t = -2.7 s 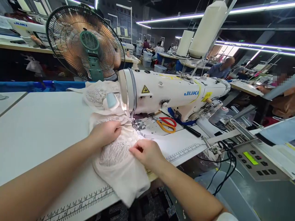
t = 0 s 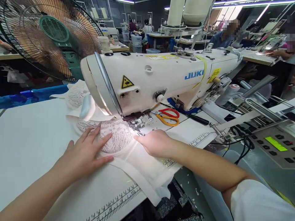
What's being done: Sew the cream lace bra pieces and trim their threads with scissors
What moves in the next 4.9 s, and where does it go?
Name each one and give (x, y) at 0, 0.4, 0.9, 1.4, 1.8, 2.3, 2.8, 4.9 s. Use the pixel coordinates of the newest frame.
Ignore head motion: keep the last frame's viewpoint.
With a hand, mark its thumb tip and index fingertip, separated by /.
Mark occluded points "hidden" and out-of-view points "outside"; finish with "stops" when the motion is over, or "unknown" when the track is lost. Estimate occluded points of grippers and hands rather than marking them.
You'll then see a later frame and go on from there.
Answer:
cream lace bra: (113, 136) (113, 130) (110, 129) (105, 128) (101, 126) (97, 126) (93, 126) (76, 128)
left hand: (107, 150)/(110, 134) (106, 141)/(105, 126) (105, 136)/(105, 126) (144, 169)/(145, 160) (129, 158)/(135, 152) (137, 164)/(141, 163) (133, 158)/(141, 151) (111, 126)/(119, 121)
right hand: (148, 146)/(136, 138) (149, 150)/(134, 133) (156, 151)/(146, 150) (164, 163)/(155, 164) (157, 160)/(149, 159) (158, 158)/(150, 158) (153, 153)/(142, 149) (163, 120)/(166, 119)

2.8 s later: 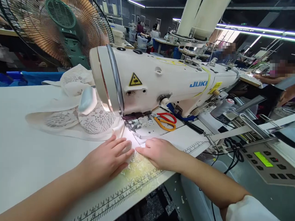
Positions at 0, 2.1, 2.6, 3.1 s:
cream lace bra: (88, 121) (67, 120) (69, 120) (53, 124)
left hand: (126, 159)/(135, 153) (107, 123)/(115, 119) (107, 119)/(112, 115) (90, 125)/(102, 124)
right hand: (147, 156)/(136, 151) (161, 123)/(163, 123) unknown

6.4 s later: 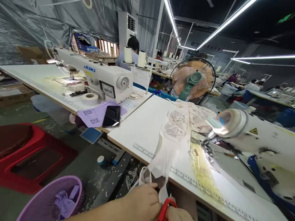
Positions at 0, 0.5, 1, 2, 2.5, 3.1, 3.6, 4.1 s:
cream lace bra: (150, 187) outside outside outside outside outside outside outside
scissors with red and orange handles: hidden hidden (195, 219) (202, 211) (197, 191) (193, 188) (193, 190) (198, 190)
left hand: (160, 214)/(157, 212) outside outside/(160, 218) outside/(182, 215) (196, 219)/(183, 208) outside/(184, 213) (201, 220)/(186, 206) (196, 211)/(187, 211)

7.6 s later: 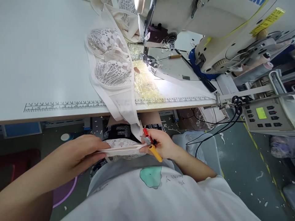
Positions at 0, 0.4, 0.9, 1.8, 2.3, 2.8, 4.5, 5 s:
cream lace bra: (122, 149) (121, 150) (125, 155) (140, 148) (130, 149) (129, 150) (46, 140) (2, 52)
scissors with red and orange handles: (149, 141) (149, 146) (156, 143) (160, 112) (156, 134) (155, 134) (104, 118) (152, 72)
left hand: (102, 149)/(111, 150) (104, 150)/(101, 153) (119, 136)/(118, 125) (146, 131)/(143, 138) (141, 130)/(129, 135) (139, 128)/(131, 132) (47, 129)/(58, 136) unknown
right hand: (139, 152)/(150, 145) (141, 152)/(153, 149) (144, 156)/(146, 151) (142, 131)/(151, 122) (160, 152)/(162, 139) (155, 152)/(163, 139) (87, 126)/(93, 122) (148, 85)/(154, 86)

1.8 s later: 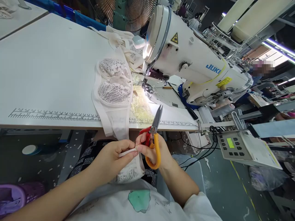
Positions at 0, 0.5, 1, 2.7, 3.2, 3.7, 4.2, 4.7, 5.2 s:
cream lace bra: (129, 169) (118, 170) (116, 171) (30, 152) (54, 82) (99, 98) (102, 95) (108, 95) (107, 96)
scissors with red and orange handles: (153, 134) (146, 155) (145, 155) (97, 133) (150, 100) (158, 117) (130, 127) (143, 125) (143, 125)
left hand: (137, 151)/(132, 158) (132, 149)/(119, 154) (131, 148)/(121, 151) (41, 139)/(43, 148) outside/(22, 15) (64, 123)/(76, 121) (99, 125)/(103, 114) (104, 120)/(111, 115) (101, 125)/(109, 117)
right hand: (135, 151)/(143, 142) (148, 176)/(151, 161) (143, 175)/(152, 161) (77, 140)/(84, 136) (145, 109)/(150, 111) (158, 119)/(156, 119) (130, 131)/(131, 121) (143, 128)/(144, 124) (143, 129)/(145, 126)

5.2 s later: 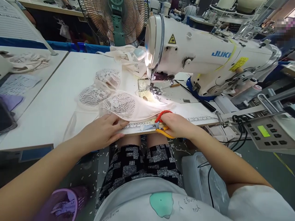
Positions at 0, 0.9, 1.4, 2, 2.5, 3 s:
scissors with red and orange handles: (158, 126) (166, 107) (164, 108) (165, 111) (143, 129) (136, 121)
right hand: (159, 129)/(160, 126) (170, 111)/(176, 108) (166, 112)/(172, 110) (169, 115)/(171, 114) (147, 136)/(146, 131) (144, 125)/(139, 123)

